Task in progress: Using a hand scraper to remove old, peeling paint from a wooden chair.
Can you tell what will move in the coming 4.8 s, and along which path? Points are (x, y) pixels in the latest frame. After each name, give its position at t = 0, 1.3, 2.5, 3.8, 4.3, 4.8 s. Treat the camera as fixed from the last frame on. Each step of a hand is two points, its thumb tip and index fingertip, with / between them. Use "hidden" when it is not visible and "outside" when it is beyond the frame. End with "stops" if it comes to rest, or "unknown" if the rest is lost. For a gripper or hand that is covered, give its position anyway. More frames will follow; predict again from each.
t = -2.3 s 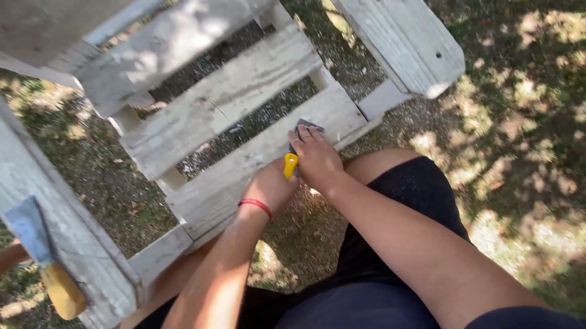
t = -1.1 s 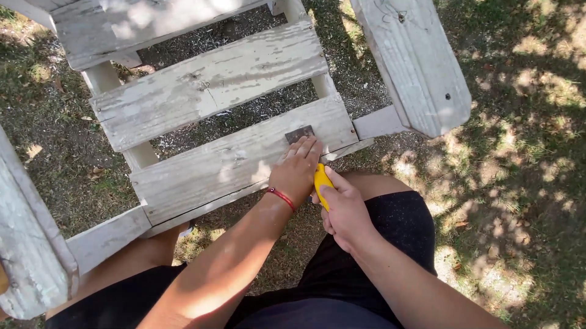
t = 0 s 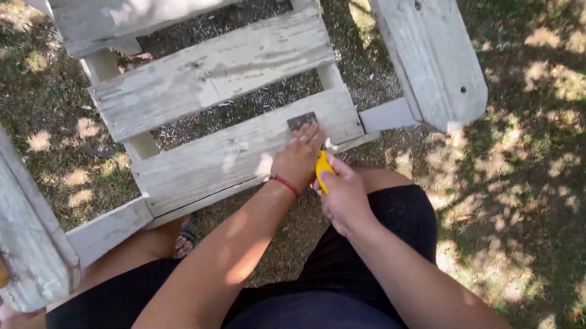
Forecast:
yellow-handled paint scraper: (317, 152) (305, 144) (225, 151) (203, 153) (213, 178) (294, 198)
left hand: (319, 152)/(324, 131) (303, 145)/(310, 123) (248, 177)/(217, 142) (225, 195)/(193, 163) (230, 255)/(220, 229) (253, 274)/(244, 247)
right hand: (324, 170)/(328, 155) (307, 170)/(316, 156) (248, 140)/(246, 132) (212, 131)/(213, 130) (233, 162)/(233, 148) (316, 192)/(319, 183)

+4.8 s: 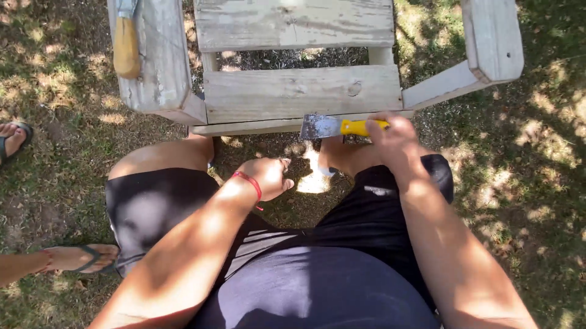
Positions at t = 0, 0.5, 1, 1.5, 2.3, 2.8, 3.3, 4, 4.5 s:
yellow-handled paint scraper: (344, 127) (285, 146) (311, 135) (316, 138) (337, 127) (358, 128) (378, 124) (418, 120) outside
left hand: (291, 183)/(284, 164) (277, 155)/(286, 125) (312, 137)/(315, 131) (305, 147)/(299, 139) (339, 129)/(331, 127) (365, 129)/(354, 126) (384, 126)/(373, 127) (423, 117)/(410, 123) (460, 229)/(469, 213)
right hand: (368, 121)/(369, 119) (277, 157)/(278, 128) (344, 123)/(346, 131) (337, 124)/(340, 131) (360, 121)/(357, 125) (383, 127)/(379, 133) (396, 115)/(390, 123) (419, 113)/(412, 116) outside

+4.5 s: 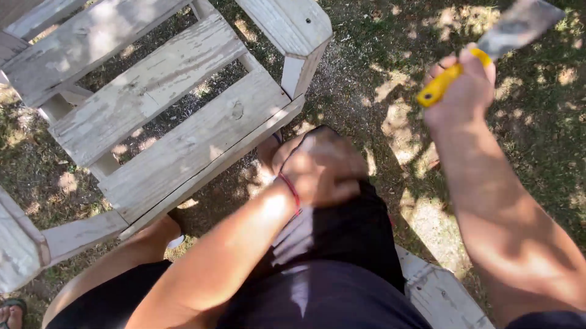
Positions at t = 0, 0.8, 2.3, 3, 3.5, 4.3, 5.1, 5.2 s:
yellow-handled paint scraper: (483, 55) (398, 123) (305, 154) (304, 156) (241, 217) (213, 228) (210, 177) (206, 173)
left hand: (359, 202)/(367, 177) (252, 229)/(256, 220) (222, 235)/(219, 213) (219, 241)/(219, 229) (255, 237)/(265, 228) (214, 236)/(219, 233) (207, 182)/(219, 189) (205, 185)/(215, 191)
right hand: (466, 53)/(462, 52) (397, 155)/(411, 111) (313, 177)/(322, 177) (306, 179)/(321, 154) (266, 232)/(252, 219) (239, 239)/(227, 205) (212, 171)/(197, 153) (216, 174)/(200, 153)

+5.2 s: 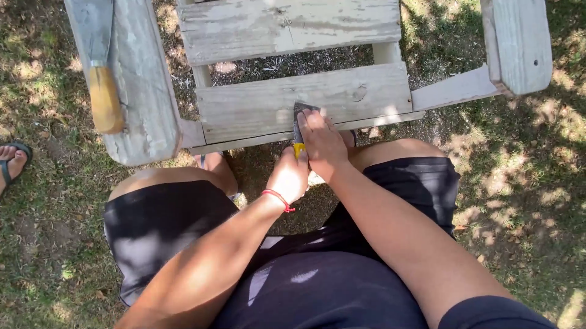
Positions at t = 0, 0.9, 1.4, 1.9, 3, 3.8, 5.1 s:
yellow-handled paint scraper: (299, 142) (301, 139) (297, 136) (280, 104) (259, 89) (249, 81) (286, 52)
left hand: (299, 154)/(300, 163) (299, 140)/(304, 150) (298, 145)/(298, 154) (284, 119)/(276, 115) (259, 94)/(248, 83) (243, 91)/(237, 71) (289, 60)/(285, 40)
right hand: (303, 146)/(299, 119) (306, 139)/(299, 111) (306, 137)/(297, 111) (289, 103)/(279, 74) (267, 98)/(259, 66) (258, 82)/(251, 55) (274, 61)/(276, 42)

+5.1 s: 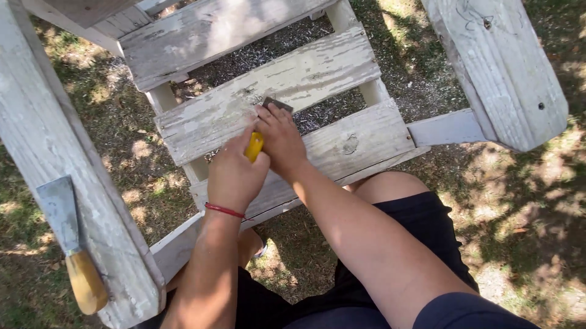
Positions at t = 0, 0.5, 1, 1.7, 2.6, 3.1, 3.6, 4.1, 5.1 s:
yellow-handled paint scraper: (261, 133) (343, 94) (407, 70) (415, 69) (383, 78) (391, 78) (386, 81) (337, 89) (361, 84)
left hand: (260, 153)/(253, 130) (318, 216)/(316, 182) (324, 168)/(326, 158) (371, 88)/(371, 95) (338, 96)/(344, 105) (345, 94)/(343, 104) (340, 95)/(335, 106) (302, 108)/(310, 122) (319, 101)/(323, 114)
right hand: (255, 137)/(252, 120) (371, 42)/(369, 47) (467, 41)/(455, 48) (458, 51)/(446, 50) (447, 31)/(435, 37) (445, 42)/(440, 41) (448, 40)/(441, 40) (402, 44)/(383, 50) (426, 34)/(406, 43)

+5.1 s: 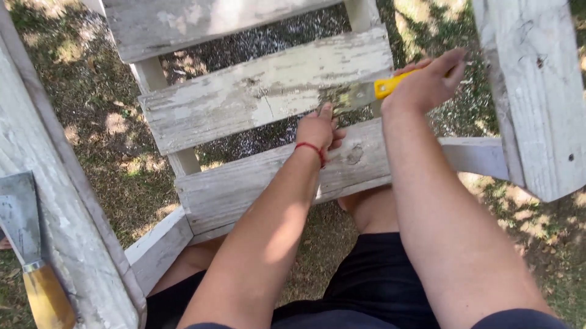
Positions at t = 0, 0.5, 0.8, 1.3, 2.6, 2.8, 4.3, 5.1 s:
yellow-handled paint scraper: (377, 89) (335, 95) (363, 88) (348, 95) (319, 106) (313, 107) (307, 190) (274, 141)
left hand: (328, 100)/(329, 113) (292, 109)/(302, 125) (314, 105)/(323, 119) (305, 109)/(312, 122) (276, 117)/(285, 131) (267, 119)/(276, 135) (294, 155)/(297, 159) (276, 171)/(273, 157)
right hand: (461, 47)/(436, 53) (413, 57)/(391, 64) (443, 52)/(421, 52) (427, 57)/(404, 64) (387, 66)/(367, 74) (373, 75)/(354, 80) (300, 207)/(315, 170) (274, 141)/(280, 134)

